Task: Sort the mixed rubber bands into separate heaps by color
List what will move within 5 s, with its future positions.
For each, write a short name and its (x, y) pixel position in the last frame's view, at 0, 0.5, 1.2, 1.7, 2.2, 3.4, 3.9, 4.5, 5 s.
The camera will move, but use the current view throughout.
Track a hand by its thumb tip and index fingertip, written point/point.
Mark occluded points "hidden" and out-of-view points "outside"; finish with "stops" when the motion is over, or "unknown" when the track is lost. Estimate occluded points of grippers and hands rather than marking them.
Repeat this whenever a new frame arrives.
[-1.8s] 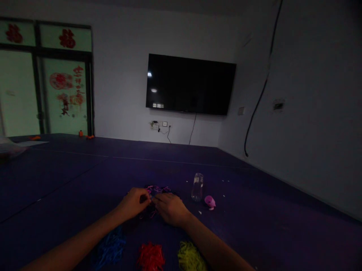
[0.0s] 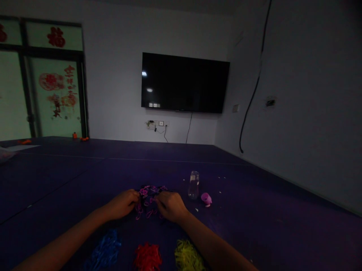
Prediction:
left hand: (133, 205)/(140, 211) (144, 206)/(154, 208) (170, 258)/(193, 248) (122, 183)/(124, 186) (133, 190)/(134, 190) (133, 194)/(137, 191) (150, 256)/(153, 258) (129, 183)/(130, 182) (129, 181)/(133, 177)
right hand: (157, 201)/(156, 203) (165, 189)/(165, 195) (165, 190)/(164, 194) (161, 194)/(162, 206) (159, 203)/(156, 209) (175, 184)/(174, 197) (179, 181)/(171, 191) (172, 180)/(162, 177) (159, 193)/(155, 189)

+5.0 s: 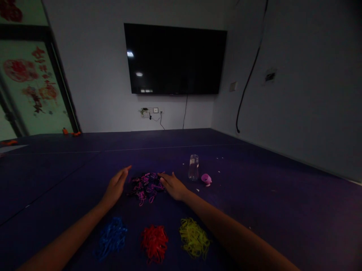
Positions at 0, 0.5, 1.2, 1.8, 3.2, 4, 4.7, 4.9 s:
left hand: (128, 171)/(133, 167) (137, 186)/(140, 184) (135, 181)/(137, 175) (144, 193)/(142, 178) (123, 188)/(133, 206) (122, 214)/(137, 223) (113, 210)/(130, 212) (107, 209)/(126, 208)
right hand: (160, 180)/(156, 176) (158, 187)/(154, 181) (159, 185)/(156, 177) (156, 187)/(153, 180) (171, 183)/(176, 191) (201, 197)/(205, 208) (201, 196)/(204, 205) (203, 192)/(204, 201)

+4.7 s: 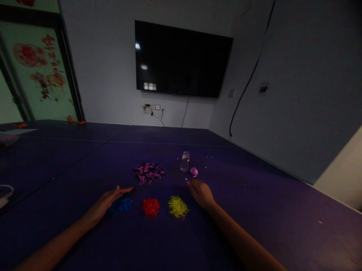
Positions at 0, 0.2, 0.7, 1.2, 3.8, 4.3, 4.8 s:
left hand: (120, 186)/(132, 190) (116, 184)/(129, 187) (136, 205)/(143, 189) (177, 202)/(177, 201) (147, 174)/(146, 171) (149, 170)/(145, 165) unknown
right hand: (188, 183)/(189, 191) (190, 181)/(190, 188) (197, 179)/(194, 179) (192, 182)/(190, 185) (153, 180)/(147, 180) (160, 173)/(156, 170) (160, 167)/(159, 162)

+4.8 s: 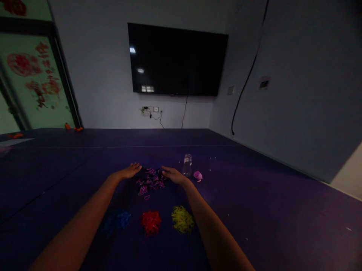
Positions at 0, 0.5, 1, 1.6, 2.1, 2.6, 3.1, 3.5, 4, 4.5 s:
right hand: (161, 172)/(160, 166) (155, 175)/(153, 166) (152, 191)/(151, 168) (153, 195)/(150, 170) (153, 199)/(150, 171) (153, 197)/(150, 171) (154, 197)/(151, 171) (154, 194)/(151, 171) (154, 186)/(153, 171) (156, 185)/(155, 172)

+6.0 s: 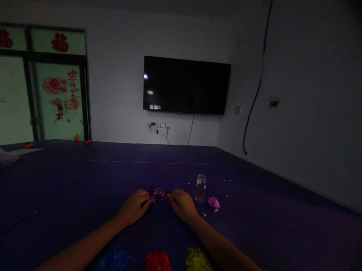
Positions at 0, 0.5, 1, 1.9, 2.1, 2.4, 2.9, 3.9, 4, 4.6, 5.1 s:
left hand: (153, 201)/(151, 206) (146, 192)/(148, 201) (148, 193)/(150, 199) (154, 204)/(156, 205) (151, 198)/(148, 205) (149, 196)/(146, 203) (151, 198)/(149, 204) (150, 198)/(148, 203) (150, 199)/(149, 203) (153, 204)/(156, 206) (153, 207)/(159, 202)
right hand: (169, 197)/(169, 203) (172, 192)/(172, 200) (169, 196)/(170, 208) (176, 189)/(178, 198) (179, 188)/(181, 197) (180, 188)/(182, 197) (175, 191)/(176, 199) (182, 186)/(179, 191) (181, 187)/(178, 191) (170, 197)/(172, 204) (164, 209)/(157, 204)

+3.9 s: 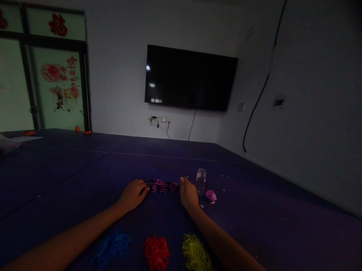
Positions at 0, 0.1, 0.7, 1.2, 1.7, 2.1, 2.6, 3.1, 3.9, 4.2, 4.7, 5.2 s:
pink rubber band: hidden hidden hidden hidden hidden hidden (145, 192) (141, 207) stops
pink rubber band: hidden hidden hidden hidden hidden hidden hidden hidden hidden (148, 185) (143, 205) (142, 205)
left hand: (150, 189)/(147, 193) (149, 189)/(148, 193) (152, 195)/(155, 196) (152, 197)/(158, 193) (152, 197)/(157, 191) (153, 198)/(157, 190) (147, 181)/(147, 193) (146, 180)/(143, 197) (151, 189)/(156, 187) (140, 175)/(146, 188) (138, 184)/(139, 205) (140, 189)/(141, 205)
right hand: (181, 179)/(178, 183) (180, 180)/(176, 183) (169, 189)/(170, 195) (163, 199)/(157, 195) (164, 196)/(161, 190) (162, 201)/(159, 194) (165, 196)/(162, 191) stops

